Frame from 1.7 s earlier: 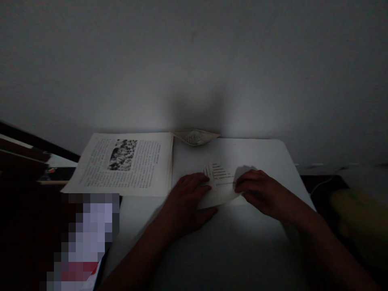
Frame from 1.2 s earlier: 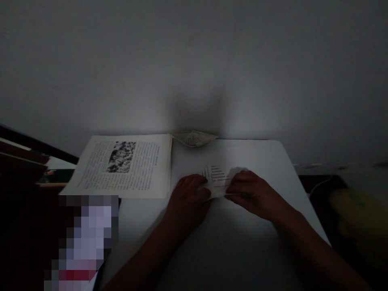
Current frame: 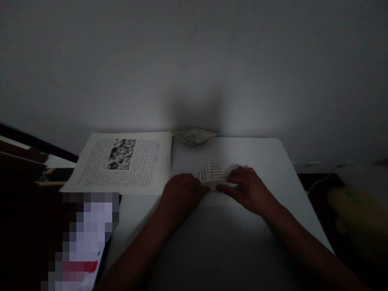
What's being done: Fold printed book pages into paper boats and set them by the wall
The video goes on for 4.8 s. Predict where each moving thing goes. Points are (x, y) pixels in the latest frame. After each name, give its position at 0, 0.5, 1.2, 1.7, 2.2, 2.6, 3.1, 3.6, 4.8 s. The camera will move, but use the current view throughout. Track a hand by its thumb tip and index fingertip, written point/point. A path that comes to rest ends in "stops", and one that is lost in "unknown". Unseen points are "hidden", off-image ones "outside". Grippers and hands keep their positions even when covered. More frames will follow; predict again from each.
partly folded printed page: (214, 184) (213, 191) (213, 190) (212, 191) (213, 192) (213, 192) (218, 185) (215, 177) (213, 173)
left hand: (207, 187)/(198, 191) (206, 192)/(199, 193) (209, 192)/(199, 188) (201, 194)/(197, 186) (182, 195)/(188, 185) (178, 193)/(186, 193) (226, 216)/(219, 194) (198, 186)/(205, 181) (188, 175)/(171, 155)
right hand: (219, 187)/(217, 184) (219, 192)/(221, 189) (215, 191)/(223, 187) (220, 193)/(227, 189) (239, 192)/(245, 193) (250, 189)/(247, 189) (231, 178)/(230, 169) (248, 166)/(242, 161) (236, 180)/(235, 159)

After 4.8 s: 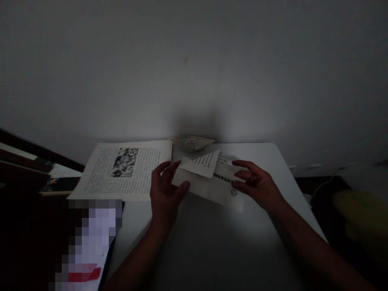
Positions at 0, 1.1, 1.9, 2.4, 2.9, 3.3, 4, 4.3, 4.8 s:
left hand: (188, 181)/(172, 163) (205, 202)/(206, 196) (203, 189)/(200, 190) (202, 189)/(200, 190) (202, 189)/(200, 191) (203, 189)/(201, 190) (202, 189)/(201, 190) (206, 191)/(201, 184) (209, 193)/(202, 182)
right hand: (234, 184)/(232, 164) (231, 194)/(228, 196) (226, 185)/(229, 184) (224, 182)/(229, 181) (228, 181)/(228, 174) (215, 193)/(221, 192) (216, 192)/(219, 192) (215, 193)/(215, 189) (215, 192)/(217, 187)

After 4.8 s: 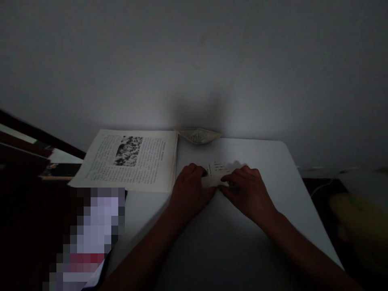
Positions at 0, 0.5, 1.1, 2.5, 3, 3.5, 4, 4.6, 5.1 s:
partly folded printed page: (215, 176) (212, 178) (212, 178) (218, 177) (219, 177) (222, 184) (223, 185) (221, 192) (222, 182)
left hand: (214, 188)/(207, 176) (200, 188)/(202, 167) (193, 187)/(197, 181) (210, 189)/(212, 184) (213, 191)/(213, 187) (216, 194)/(214, 191) (217, 194)/(216, 186) (213, 192)/(209, 191) (217, 186)/(215, 182)
right hand: (220, 188)/(222, 183) (221, 187)/(223, 182) (220, 188)/(223, 183) (251, 181)/(254, 183) (237, 176)/(236, 175) (233, 181)/(238, 183) (231, 188)/(232, 180) (229, 189)/(230, 186) (238, 180)/(245, 155)

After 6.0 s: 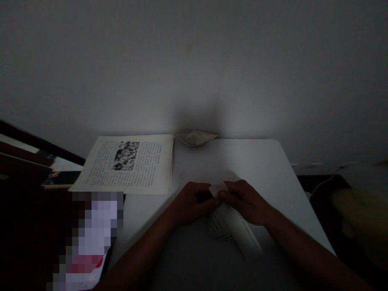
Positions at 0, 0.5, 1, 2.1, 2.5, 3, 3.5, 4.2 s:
partly folded printed page: (230, 221) (228, 223) (227, 219) (226, 212) (224, 212) (226, 192) (220, 187) (221, 191)
left hand: (223, 202)/(218, 207) (218, 198)/(212, 204) (217, 195)/(213, 202) (219, 193)/(212, 204) (219, 195)/(209, 206) (213, 186)/(215, 185) (221, 195)/(224, 191) (218, 198)/(217, 201)
right hand: (219, 196)/(225, 205) (220, 192)/(218, 191) (220, 189)/(220, 193) (220, 190)/(221, 190) (237, 170)/(232, 169) (227, 180)/(227, 180) (221, 191)/(220, 185) (257, 160)/(252, 158)

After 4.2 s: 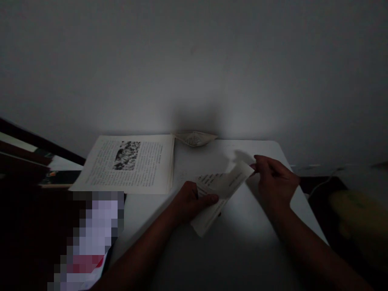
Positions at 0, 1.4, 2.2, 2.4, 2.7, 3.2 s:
partly folded printed page: (222, 192) (219, 198) (219, 195) (220, 196) (217, 184) (216, 191)
left hand: (220, 198)/(218, 201) (222, 190)/(218, 198) (221, 188)/(217, 197) (221, 189)/(213, 199) (216, 181)/(215, 187) (217, 185)/(215, 188)
right hand: (259, 160)/(254, 158) (226, 176)/(226, 175) (221, 183)/(221, 183) (236, 169)/(232, 165) (236, 167)/(229, 168) (225, 189)/(224, 191)

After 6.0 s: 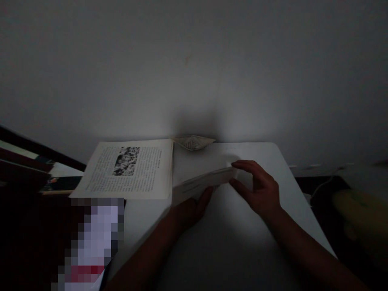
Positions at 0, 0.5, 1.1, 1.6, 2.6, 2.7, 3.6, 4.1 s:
partly folded printed page: (204, 184) (206, 194) (219, 181) (217, 170) (223, 178) (221, 178) (221, 172) (223, 175)
right hand: (231, 181)/(234, 166) (227, 188)/(225, 178) (230, 187)/(228, 187) (229, 189)/(223, 176) (240, 184)/(234, 185) (239, 186)/(234, 186) (214, 207)/(209, 195) (213, 210)/(211, 198)

